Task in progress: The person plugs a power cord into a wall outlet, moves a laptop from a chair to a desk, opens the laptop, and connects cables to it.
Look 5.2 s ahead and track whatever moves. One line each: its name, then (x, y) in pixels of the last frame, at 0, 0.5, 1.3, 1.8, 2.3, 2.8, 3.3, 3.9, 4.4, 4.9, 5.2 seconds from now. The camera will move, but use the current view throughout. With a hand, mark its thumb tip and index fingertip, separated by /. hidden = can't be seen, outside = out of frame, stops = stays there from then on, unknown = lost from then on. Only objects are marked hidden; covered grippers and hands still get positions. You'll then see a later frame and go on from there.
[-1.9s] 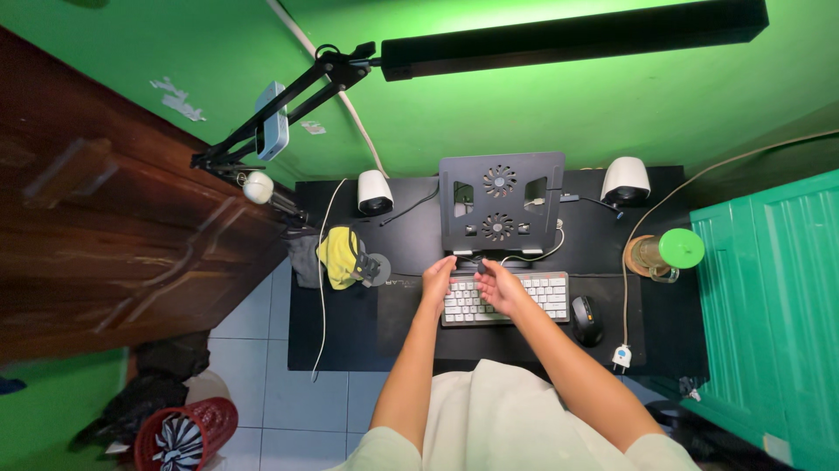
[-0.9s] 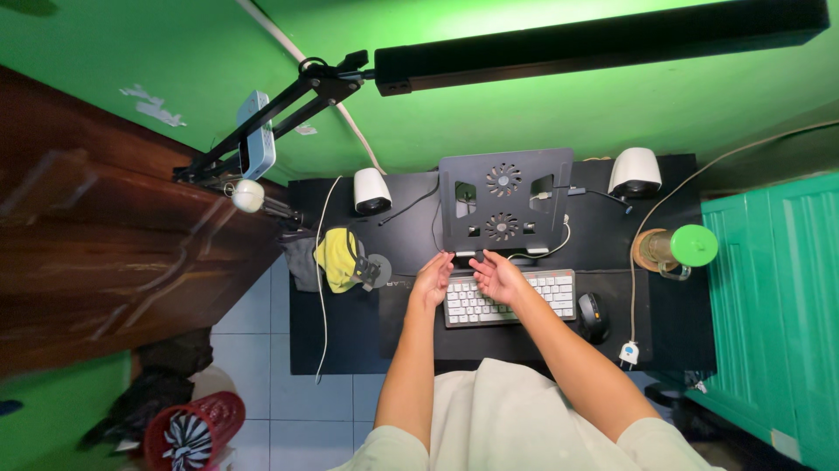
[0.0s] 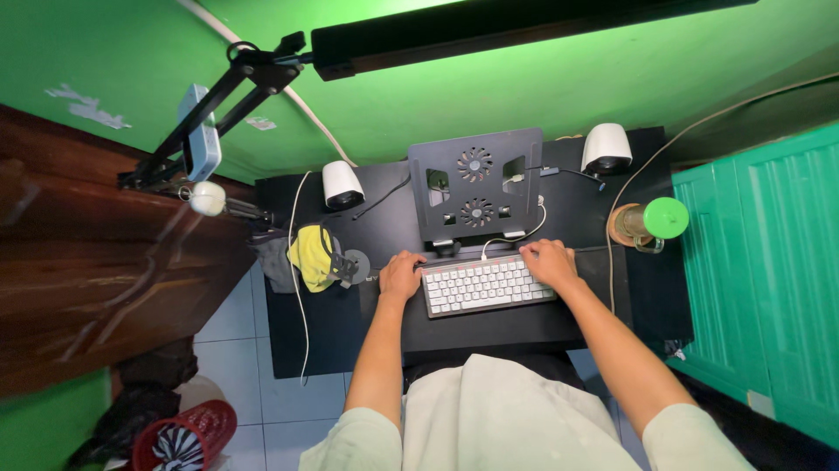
keyboard with white keys: (488, 285) (492, 289) (484, 291) (482, 290) (482, 290) (483, 287) (481, 274) (481, 270) stops
black desk mat: (496, 311) (496, 311) (496, 311) (495, 307) (494, 307) (493, 302) (490, 290) stops
left hand: (421, 269)/(424, 259) (429, 261)/(432, 260) (426, 265)/(421, 269) (416, 271)/(414, 263) (414, 271)/(415, 264) (416, 264)/(415, 265) (414, 254)/(412, 254) (412, 250)/(412, 247) (417, 264)/(413, 249) (435, 262)/(417, 244) (438, 273)/(420, 256)
right hand: (521, 250)/(525, 250) (519, 254)/(528, 258) (521, 254)/(529, 259) (542, 257)/(541, 252) (545, 256)/(542, 253) (544, 256)/(543, 254) (543, 244)/(544, 242) (543, 237)/(542, 232) (582, 257)/(584, 251) (558, 244)/(557, 236) (570, 234)/(571, 224)

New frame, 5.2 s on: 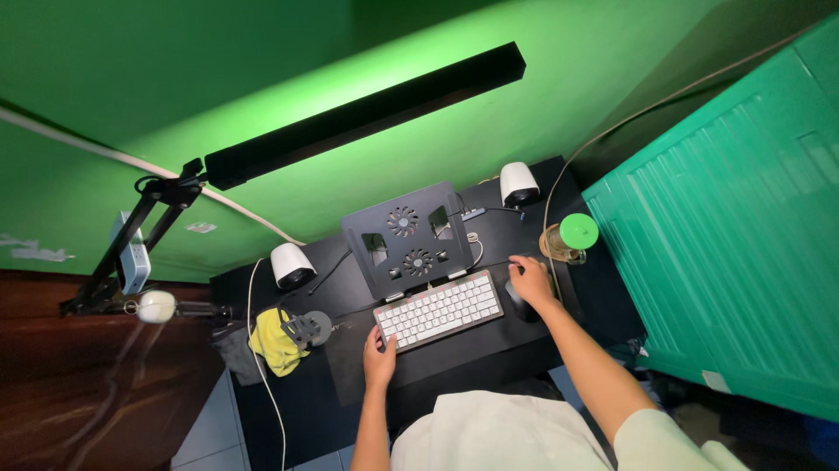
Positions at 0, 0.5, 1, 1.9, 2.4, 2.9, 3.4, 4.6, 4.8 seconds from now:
left hand: (396, 328)/(378, 315) (396, 325)/(378, 314) (390, 325)/(371, 313) (383, 297)/(373, 285) (387, 334)/(373, 319) (398, 341)/(385, 323) (415, 359)/(406, 347) (417, 427)/(419, 412) (403, 379)/(403, 367)
right hand: (507, 263)/(506, 254) (506, 259)/(509, 245) (497, 239)/(498, 229) (468, 248)/(469, 241) (496, 286)/(497, 275) (505, 348)/(510, 337) (547, 440)/(548, 430) outside outside/(521, 456)

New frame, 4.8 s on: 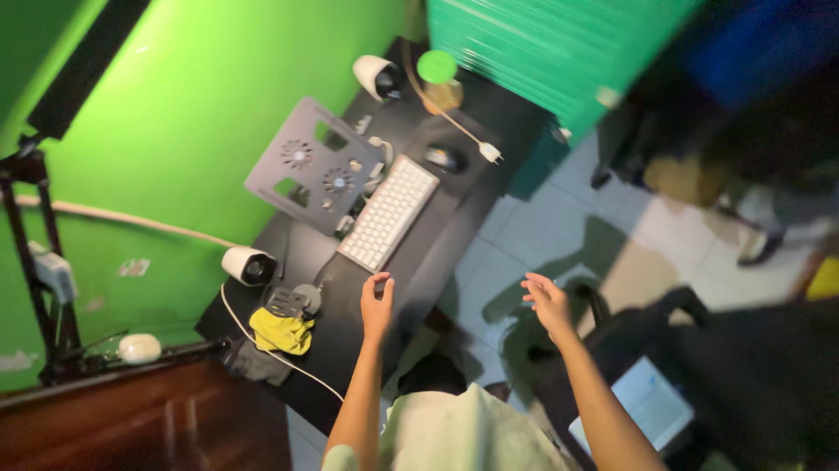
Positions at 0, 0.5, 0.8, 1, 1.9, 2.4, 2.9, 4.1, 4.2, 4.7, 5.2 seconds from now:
black desk mat: (404, 220) (404, 220) (411, 221) (415, 221) (404, 210) (395, 201) (398, 211) stops
left hand: (392, 280)/(388, 273) (344, 254)/(343, 248) (348, 258)/(345, 250) (353, 263)/(348, 256) (342, 255)/(341, 254) (335, 250)/(326, 247) (347, 250)/(342, 251) (345, 248)/(341, 248) (346, 247)/(341, 247) (342, 241)/(338, 242) (340, 237)/(339, 239)
right hand: (528, 278)/(523, 269) (431, 172)/(427, 167) (414, 149)/(408, 151) (417, 157)/(412, 154) (405, 152)/(405, 150) (397, 143)/(395, 139) (400, 149)/(398, 148) (402, 154)/(401, 152) (401, 154)/(401, 151) (390, 157)/(390, 148) (389, 156)/(392, 150)

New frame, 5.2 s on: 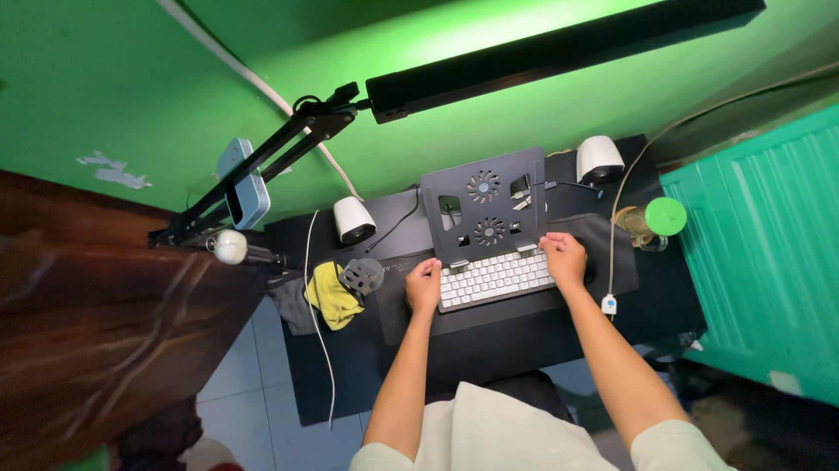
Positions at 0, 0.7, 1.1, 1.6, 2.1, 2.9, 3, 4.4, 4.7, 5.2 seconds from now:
left hand: (439, 257)/(435, 254) (444, 266)/(437, 261) (502, 342)/(501, 343) (518, 469)/(515, 467) outside outside outside outside outside outside
right hand: (541, 234)/(546, 230) (543, 260)/(540, 257) (579, 383)/(572, 374) outside outside outside outside outside outside outside

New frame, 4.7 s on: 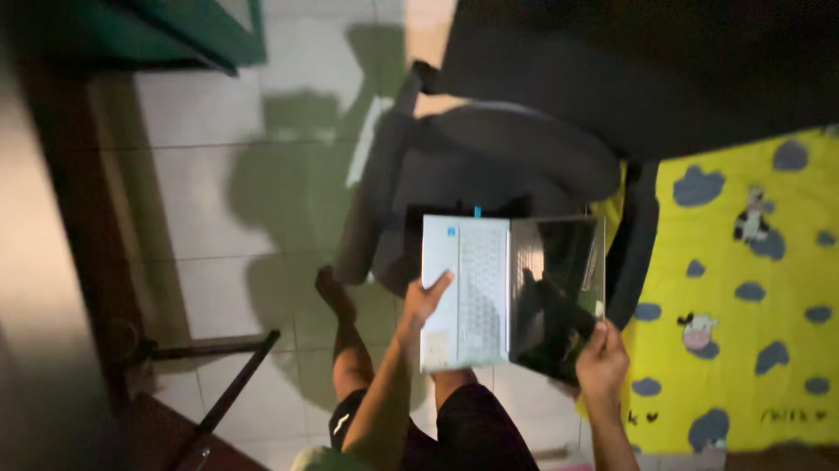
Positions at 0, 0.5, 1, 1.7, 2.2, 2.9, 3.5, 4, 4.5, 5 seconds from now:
silver laptop: (509, 293) (514, 319) (243, 332) outside outside outside outside outside outside outside
left hand: (451, 274)/(447, 271) (422, 309)/(429, 302) (200, 377)/(234, 338) outside outside outside outside outside outside outside
right hand: (600, 325)/(602, 319) (676, 326)/(679, 312) (381, 234)/(388, 193) outside outside outside outside outside outside outside

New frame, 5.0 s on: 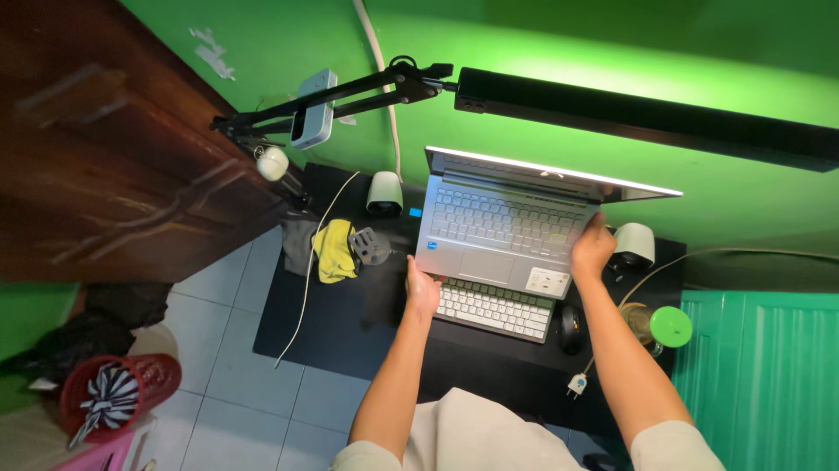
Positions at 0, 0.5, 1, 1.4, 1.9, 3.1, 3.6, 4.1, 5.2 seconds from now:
silver laptop: (506, 225) (512, 235) (507, 239) (508, 237) (509, 232) (519, 211) stops
left hand: (406, 250)/(429, 243) (413, 251)/(433, 249) (417, 248)/(433, 252) (447, 266)/(417, 249) (496, 320)/(499, 274) (495, 324)/(500, 275) (494, 335)/(488, 291) (523, 367)/(526, 332) (582, 391)/(582, 372)
right hand: (600, 207)/(585, 235) (605, 217)/(587, 238) (605, 220)/(584, 242) (605, 222)/(604, 220) (518, 250)/(559, 215) (536, 182)/(568, 129) (560, 314)/(571, 296) (619, 348)/(603, 336) (649, 341)/(650, 333)

